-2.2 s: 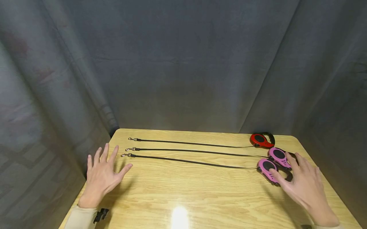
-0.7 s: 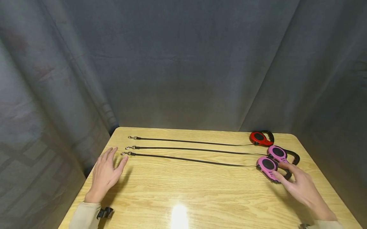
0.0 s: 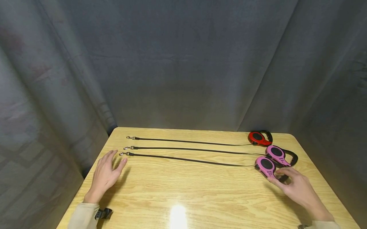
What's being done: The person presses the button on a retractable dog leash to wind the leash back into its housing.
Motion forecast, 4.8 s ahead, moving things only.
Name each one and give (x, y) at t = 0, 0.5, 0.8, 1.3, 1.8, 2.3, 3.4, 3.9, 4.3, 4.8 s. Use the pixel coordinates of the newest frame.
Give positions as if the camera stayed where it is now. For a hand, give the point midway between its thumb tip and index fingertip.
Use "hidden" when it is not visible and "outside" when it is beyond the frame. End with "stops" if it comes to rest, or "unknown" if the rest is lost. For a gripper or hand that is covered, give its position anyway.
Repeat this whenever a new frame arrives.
pink retractable dog leash: (269, 169) (269, 169) (269, 169) (270, 170) (269, 171) (269, 171) (273, 172) (273, 172) (276, 174) (283, 172)
left hand: (121, 156) (122, 154) (127, 154) (130, 155) (127, 162) (126, 166) (121, 167) (118, 161) (114, 157) (113, 156)
right hand: (276, 179) (275, 182) (276, 183) (276, 181) (276, 182) (276, 181) (281, 179) (284, 177) (291, 174) (299, 174)

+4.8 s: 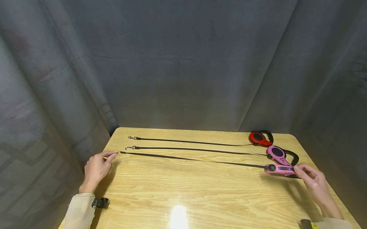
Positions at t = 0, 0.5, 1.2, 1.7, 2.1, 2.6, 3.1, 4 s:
pink retractable dog leash: (283, 170) (286, 169) (288, 169) (283, 169) (280, 170) (275, 170) (272, 169) (265, 167)
left hand: (115, 155) (113, 153) (113, 153) (116, 154) (116, 155) (118, 156) (122, 157) (125, 159)
right hand: (299, 173) (303, 172) (303, 172) (295, 172) (292, 170) (287, 170) (283, 169) (275, 167)

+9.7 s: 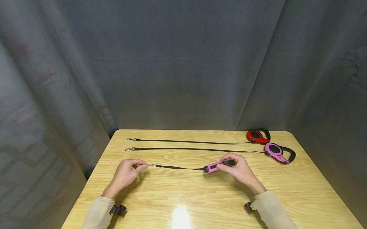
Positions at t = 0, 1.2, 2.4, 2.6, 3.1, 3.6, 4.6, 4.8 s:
pink retractable dog leash: (217, 167) (208, 167) (201, 167) (199, 167) (196, 167) (195, 168) (190, 168) (189, 168)
left hand: (147, 168) (151, 169) (154, 171) (155, 171) (156, 172) (158, 173) stops
right hand: (221, 166) (212, 166) (204, 166) (203, 166) (199, 166) (198, 167) (192, 167) (191, 167)

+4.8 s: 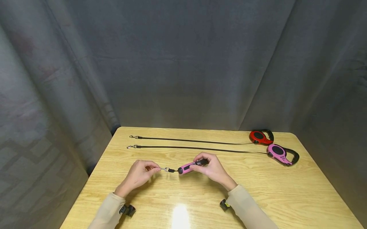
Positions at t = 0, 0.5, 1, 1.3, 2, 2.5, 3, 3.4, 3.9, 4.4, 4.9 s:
pink retractable dog leash: (191, 167) (190, 167) (189, 167) (188, 167) (188, 167) (187, 165) (184, 167) (180, 165) (171, 166) stops
left hand: (161, 172) (161, 172) (162, 173) (162, 173) (166, 176) (176, 166) (177, 167) (175, 169) (167, 169) stops
right hand: (193, 167) (192, 167) (191, 166) (190, 166) (190, 166) (188, 167) (186, 168) (191, 163) (182, 166) (178, 167) (177, 167)

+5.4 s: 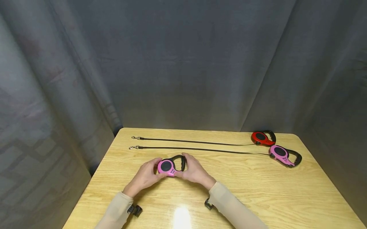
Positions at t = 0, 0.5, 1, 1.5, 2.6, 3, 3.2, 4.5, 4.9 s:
left hand: (166, 168) (164, 165) (159, 163) (154, 161) (148, 158) (146, 157) (146, 157) (142, 156) (139, 153)
right hand: (180, 164) (190, 159) (203, 159) (209, 157) (230, 160) (237, 159) (240, 159) (276, 159) (286, 161)

